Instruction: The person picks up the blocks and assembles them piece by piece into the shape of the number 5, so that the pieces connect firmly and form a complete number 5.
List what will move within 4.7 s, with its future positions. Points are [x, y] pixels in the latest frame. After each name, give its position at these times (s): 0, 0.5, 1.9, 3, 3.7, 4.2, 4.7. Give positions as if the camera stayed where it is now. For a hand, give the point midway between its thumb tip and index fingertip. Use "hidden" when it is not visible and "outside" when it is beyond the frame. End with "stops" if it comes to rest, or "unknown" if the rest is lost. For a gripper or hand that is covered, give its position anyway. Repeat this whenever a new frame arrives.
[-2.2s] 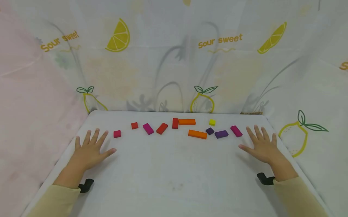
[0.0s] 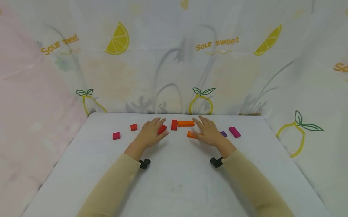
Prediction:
left hand: [164, 126] [168, 122] [172, 124] stops
right hand: [189, 126] [184, 122] [184, 124] [184, 123] [184, 123] [188, 118] [203, 118]

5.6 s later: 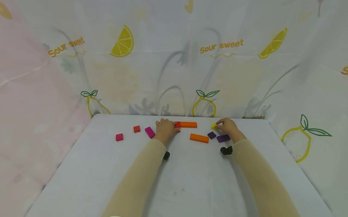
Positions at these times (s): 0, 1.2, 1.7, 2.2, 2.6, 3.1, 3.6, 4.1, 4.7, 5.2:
yellow cube block: [214, 126] [202, 124] stops
left hand: [175, 127] [175, 127] [175, 127] [175, 127] [175, 127] [175, 127] [175, 127] [171, 123] [158, 124] [151, 129]
right hand: [213, 126] [201, 124] [199, 124] [198, 124] [198, 125] [198, 125] [198, 125] [198, 123] [197, 131] [199, 136]

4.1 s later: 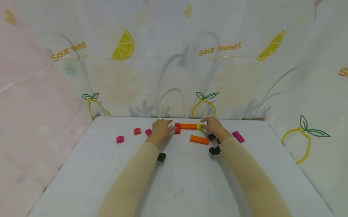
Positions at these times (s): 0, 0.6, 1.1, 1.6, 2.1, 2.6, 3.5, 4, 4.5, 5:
magenta rectangular block: [148, 133] [148, 133] [148, 133] [151, 134] [151, 136] [155, 143] [172, 146] [176, 143] stops
long orange block: [200, 140] [200, 140] [200, 140] [199, 140] [199, 140] [198, 141] [194, 143] [192, 143] stops
left hand: [171, 125] [158, 125] [151, 131] [148, 133] [147, 136] [152, 142] [170, 146] [175, 143] [175, 142] [176, 140]
right hand: [198, 125] [197, 132] [199, 138] [199, 140] [199, 140] [197, 141] [194, 143] [192, 143] stops

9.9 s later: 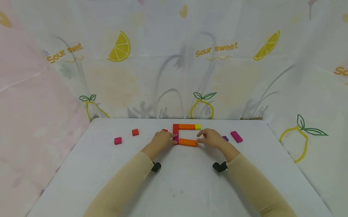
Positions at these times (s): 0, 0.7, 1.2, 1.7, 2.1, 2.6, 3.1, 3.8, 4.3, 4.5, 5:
dark purple cube block: hidden [209, 137] [210, 137] [208, 138] [205, 142] [204, 144] [203, 144] stops
right hand: [194, 140] [206, 137] [207, 137] [205, 138] [202, 142] [201, 144] stops

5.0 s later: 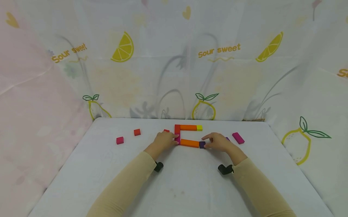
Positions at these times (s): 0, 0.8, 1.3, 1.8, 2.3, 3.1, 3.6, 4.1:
purple rectangular block: [227, 139] [227, 139] [223, 140] [222, 141] [217, 145] [211, 154] [210, 154] [206, 155]
right hand: [201, 144] [214, 139] [222, 140] [220, 142] [215, 146] [208, 153] [208, 156] [203, 157]

